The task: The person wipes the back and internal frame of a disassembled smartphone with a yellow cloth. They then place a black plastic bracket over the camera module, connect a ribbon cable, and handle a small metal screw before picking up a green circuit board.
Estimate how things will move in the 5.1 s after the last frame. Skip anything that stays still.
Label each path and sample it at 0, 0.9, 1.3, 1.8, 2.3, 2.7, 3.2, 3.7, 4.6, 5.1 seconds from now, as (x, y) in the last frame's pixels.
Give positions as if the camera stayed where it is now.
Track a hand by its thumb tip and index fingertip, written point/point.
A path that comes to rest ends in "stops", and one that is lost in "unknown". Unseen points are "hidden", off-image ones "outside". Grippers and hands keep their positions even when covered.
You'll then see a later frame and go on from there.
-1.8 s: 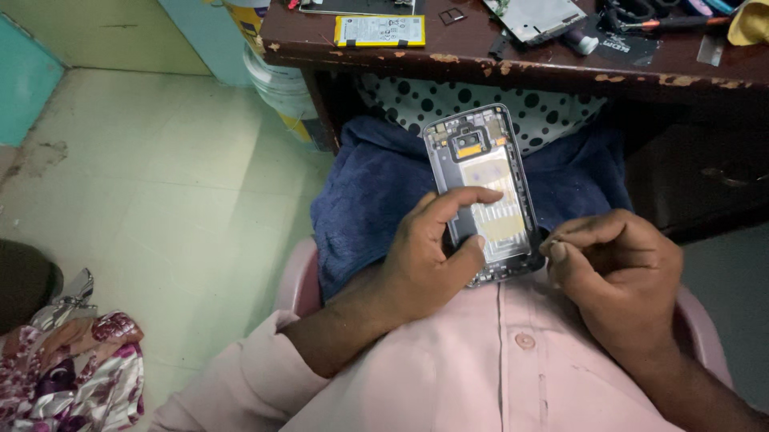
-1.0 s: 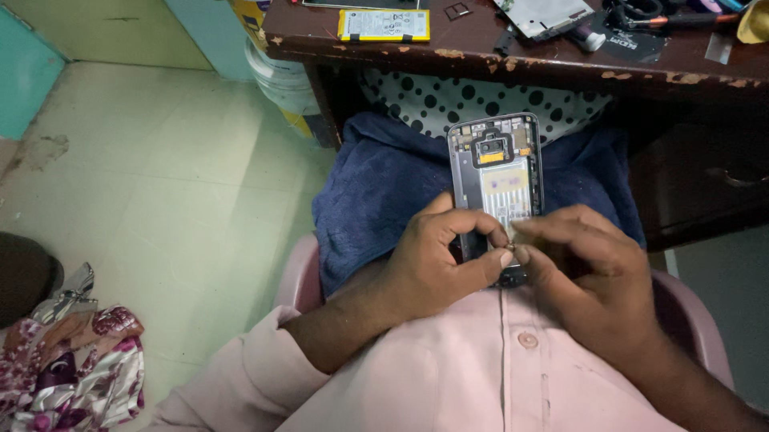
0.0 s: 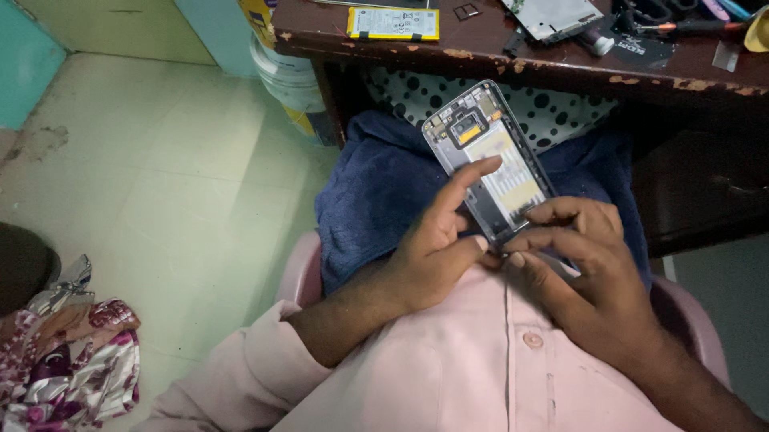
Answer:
disassembled smartphone frame: (493, 170) (497, 169) (497, 166) (496, 163) (507, 171) (512, 181) (503, 181) (483, 185) (493, 202) (488, 203)
small round metal component: (505, 253) (504, 246) (506, 244) (515, 242) (514, 250) (516, 253) (518, 256) (487, 260) (470, 270) (465, 270)
left hand: (485, 246)/(500, 161) (489, 243)/(497, 158) (494, 243)/(496, 153) (498, 237)/(487, 146) (500, 250)/(501, 158) (503, 257)/(505, 164) (499, 252)/(494, 159) (482, 239)/(476, 167) (467, 221)/(435, 132) (462, 222)/(437, 134)
right hand: (522, 265)/(515, 246) (517, 252)/(521, 236) (519, 247)/(526, 226) (541, 234)/(585, 177) (529, 242)/(551, 196) (528, 248)/(548, 211) (547, 239)/(537, 208) (544, 212)/(535, 191) (545, 89)/(542, 56) (487, 73)/(500, 34)

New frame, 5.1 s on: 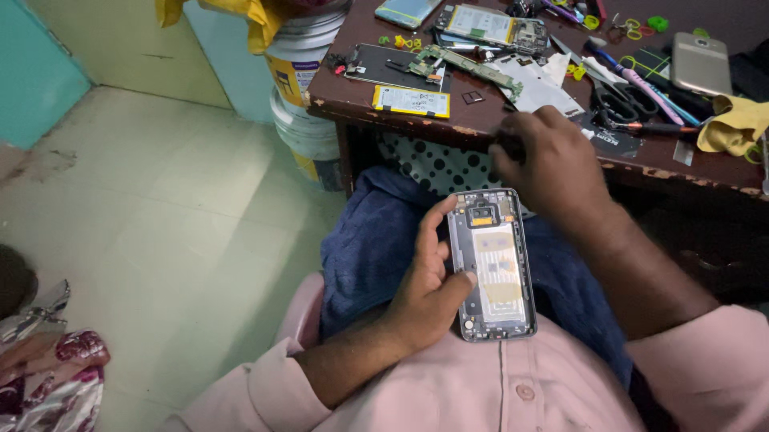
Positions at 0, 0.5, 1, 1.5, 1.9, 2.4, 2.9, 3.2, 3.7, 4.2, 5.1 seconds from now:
green L-shaped circuit board: (469, 65) (460, 62) (463, 53) (510, 84) (532, 236) (529, 246) (523, 251) (529, 254) (527, 251) (530, 257) (530, 262)
left hand: (467, 279)/(450, 200) (465, 279)/(441, 195) (464, 281)/(440, 194) (464, 281)/(472, 221) (464, 265)/(481, 252) (476, 263)/(491, 270) (473, 265)/(491, 266) (466, 260)/(488, 265) (464, 257)/(490, 261) (466, 257)/(488, 257) (467, 257)/(486, 263)
right hand: (495, 153)/(508, 124) (495, 86)/(512, 59) (496, 78)/(506, 67) (550, 128)/(544, 131) (573, 289)/(585, 263) (559, 297)/(569, 277) (570, 296)/(553, 288) (584, 298)/(568, 296) (580, 294)/(560, 292) (579, 316)/(572, 314) (568, 308)/(561, 303)

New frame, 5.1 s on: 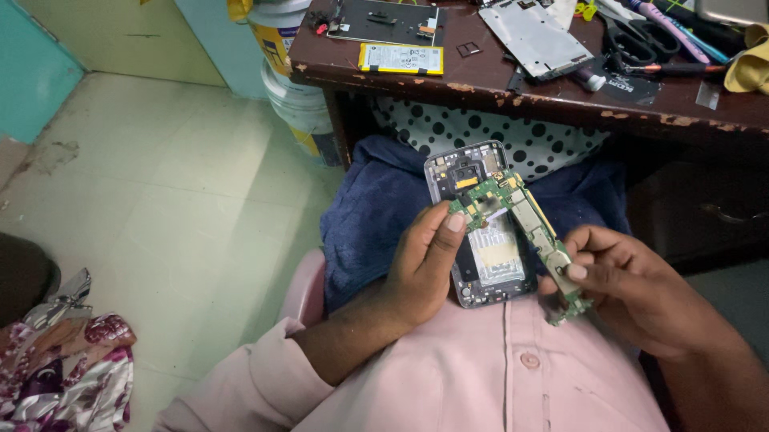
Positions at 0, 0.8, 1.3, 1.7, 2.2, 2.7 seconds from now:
green L-shaped circuit board: (527, 218) (489, 274) (491, 271) (491, 269) stops
left hand: (459, 218)/(481, 223) (450, 223)/(475, 188) (455, 223)/(481, 190) (454, 224)/(481, 194) stops
right hand: (572, 265)/(565, 261) (549, 328)/(546, 298) (548, 315)/(544, 273) (543, 312)/(542, 265) (547, 305)/(575, 206) (555, 298)/(584, 206)

